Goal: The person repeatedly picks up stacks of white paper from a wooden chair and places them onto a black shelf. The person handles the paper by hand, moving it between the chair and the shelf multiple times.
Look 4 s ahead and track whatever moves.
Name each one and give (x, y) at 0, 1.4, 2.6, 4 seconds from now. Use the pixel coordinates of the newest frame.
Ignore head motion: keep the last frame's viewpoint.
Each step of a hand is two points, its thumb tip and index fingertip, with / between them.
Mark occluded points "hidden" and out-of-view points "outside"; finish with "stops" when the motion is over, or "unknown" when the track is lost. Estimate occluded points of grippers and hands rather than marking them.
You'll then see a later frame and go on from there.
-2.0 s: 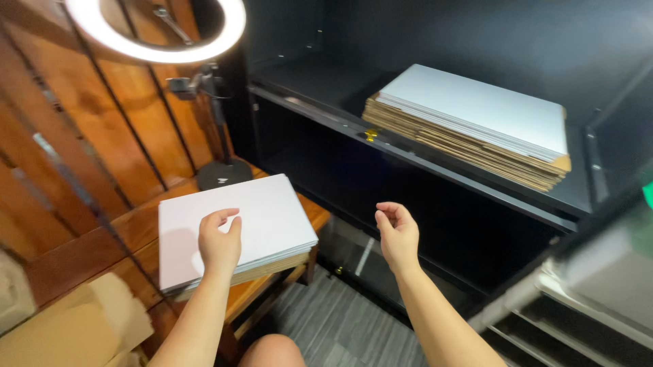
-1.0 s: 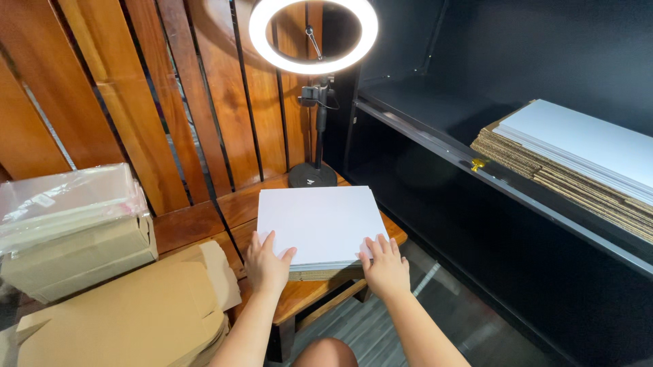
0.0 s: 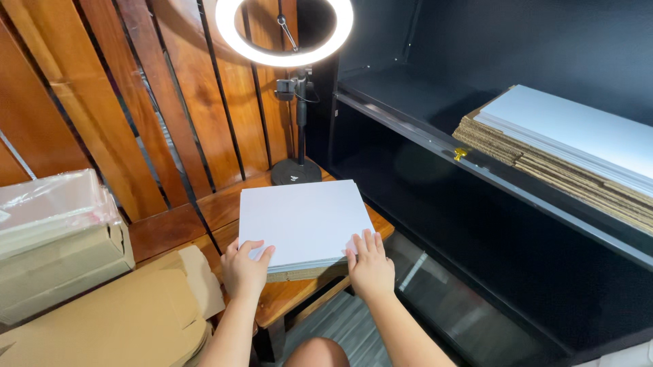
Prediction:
left hand: (272, 250)/(261, 247) (270, 249)/(264, 245) (270, 250)/(259, 245) (269, 250)/(249, 242)
right hand: (348, 250)/(355, 238) (348, 254)/(355, 236) (363, 245)/(363, 238) (369, 248)/(378, 245)

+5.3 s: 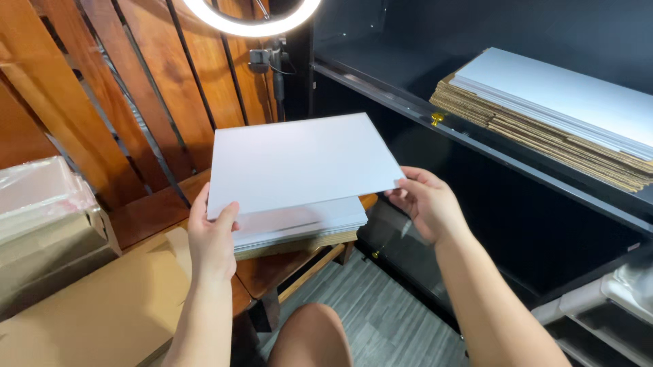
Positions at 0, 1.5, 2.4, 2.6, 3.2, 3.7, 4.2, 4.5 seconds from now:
thin stack of white paper: (301, 162) (568, 75) (561, 87) (559, 87) (561, 89) (513, 80) stops
left hand: (237, 204)/(211, 186) (466, 73)/(451, 57) (469, 79)/(456, 68) (469, 79)/(455, 68) (465, 80)/(456, 68) (400, 144)/(393, 132) (261, 225)/(250, 216) (276, 232)/(247, 221)
right hand: (398, 180)/(396, 170) outside outside (645, 139)/outside (647, 142)/outside (605, 159)/(607, 156) (406, 207)/(406, 202) (344, 233)/(352, 212)

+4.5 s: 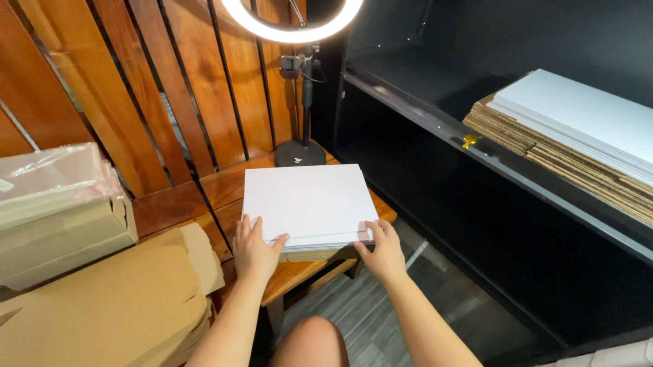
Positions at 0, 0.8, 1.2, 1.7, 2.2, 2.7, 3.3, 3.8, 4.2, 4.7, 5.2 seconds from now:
left hand: (286, 234)/(260, 220) (284, 230)/(262, 219) (285, 230)/(262, 219) (284, 233)/(262, 219) (283, 233)/(262, 220) (279, 231)/(261, 219) (279, 231)/(254, 218) (262, 221)/(242, 209) (266, 225)/(257, 214) stops
right hand: (355, 244)/(366, 223) (346, 237)/(359, 223) (345, 238)/(360, 224) (344, 237)/(359, 224) (343, 237)/(358, 224) (356, 231)/(359, 225) (359, 228)/(383, 220) (372, 228)/(387, 221) (374, 228)/(383, 221) (376, 227)/(383, 220) (384, 225)/(384, 220)

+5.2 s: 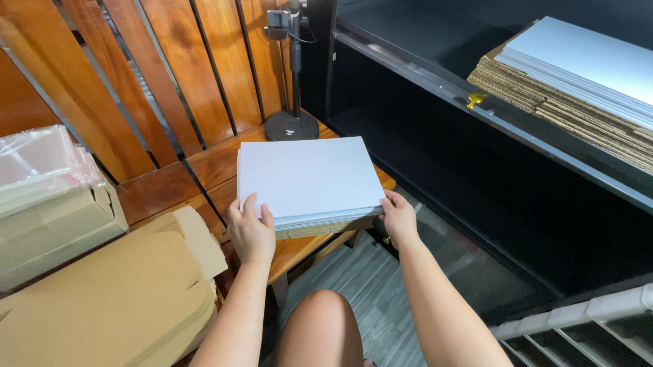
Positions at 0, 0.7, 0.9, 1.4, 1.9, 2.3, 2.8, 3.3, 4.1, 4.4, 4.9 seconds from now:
thin stack of white paper: (308, 175) (309, 160) (318, 139) (455, 64) (650, 38) outside (646, 53) (634, 65) stops
left hand: (264, 207)/(253, 196) (257, 195)/(229, 181) (266, 179)/(218, 170) (376, 93)/(329, 81) (526, 48)/(490, 25) (548, 38)/(518, 18) (533, 47)/(506, 26) (531, 54)/(503, 37) (524, 56)/(500, 38) (520, 54)/(502, 38) (518, 53)/(502, 38)
right hand: (385, 198)/(385, 193) (395, 178)/(392, 171) (420, 159)/(416, 150) (607, 111)/(601, 100) outside outside outside outside outside outside outside

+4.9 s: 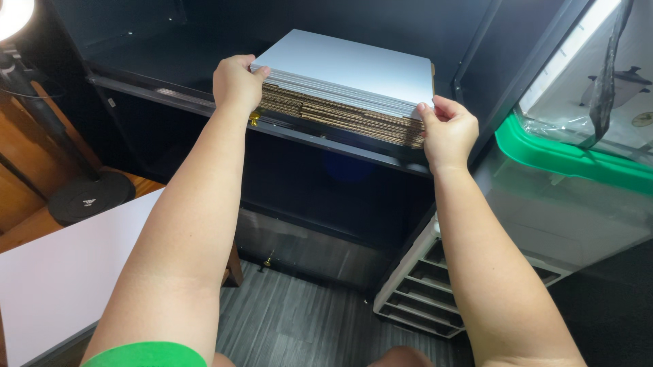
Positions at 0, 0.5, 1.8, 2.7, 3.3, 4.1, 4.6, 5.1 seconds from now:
thin stack of white paper: (352, 65) (354, 65) (71, 131) stops
left hand: (266, 68)/(251, 56) (262, 68)/(243, 52) (82, 314)/(49, 311) (77, 317)/(33, 319) (69, 318)/(30, 319) (64, 321)/(28, 317) (64, 321)/(30, 316) (71, 319)/(32, 316)
right hand: (420, 104)/(432, 98) (423, 105)/(441, 95) (218, 236)/(222, 217) (178, 269)/(190, 246) (165, 279)/(186, 246) (166, 279)/(188, 246) (168, 278)/(188, 246) (177, 276)/(194, 244)

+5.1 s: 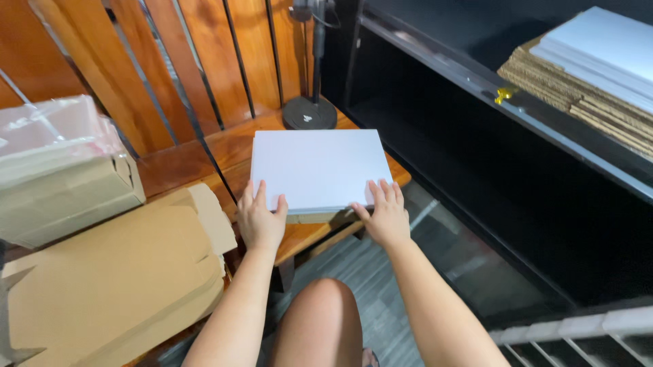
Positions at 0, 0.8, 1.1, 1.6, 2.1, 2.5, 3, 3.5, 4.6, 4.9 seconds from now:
thin stack of white paper: (319, 168) (319, 168) (321, 166) (321, 167) (320, 167) (321, 166) (319, 164) (319, 160) (453, 56) (559, 44)
left hand: (281, 197)/(262, 182) (279, 196)/(251, 179) (270, 205)/(240, 191) (273, 207)/(252, 198) (272, 202)/(252, 198) (265, 195)/(251, 194) (260, 192)/(245, 186) (259, 191)/(245, 185) (353, 94)/(327, 82) (454, 63)/(415, 54)
right hand: (353, 204)/(371, 186) (362, 203)/(398, 188) (373, 198)/(404, 190) (387, 199)/(397, 194) (389, 198)/(396, 193) (393, 192)/(396, 190) (393, 187)/(396, 185) (395, 182)/(397, 178) (617, 105)/(614, 98) outside

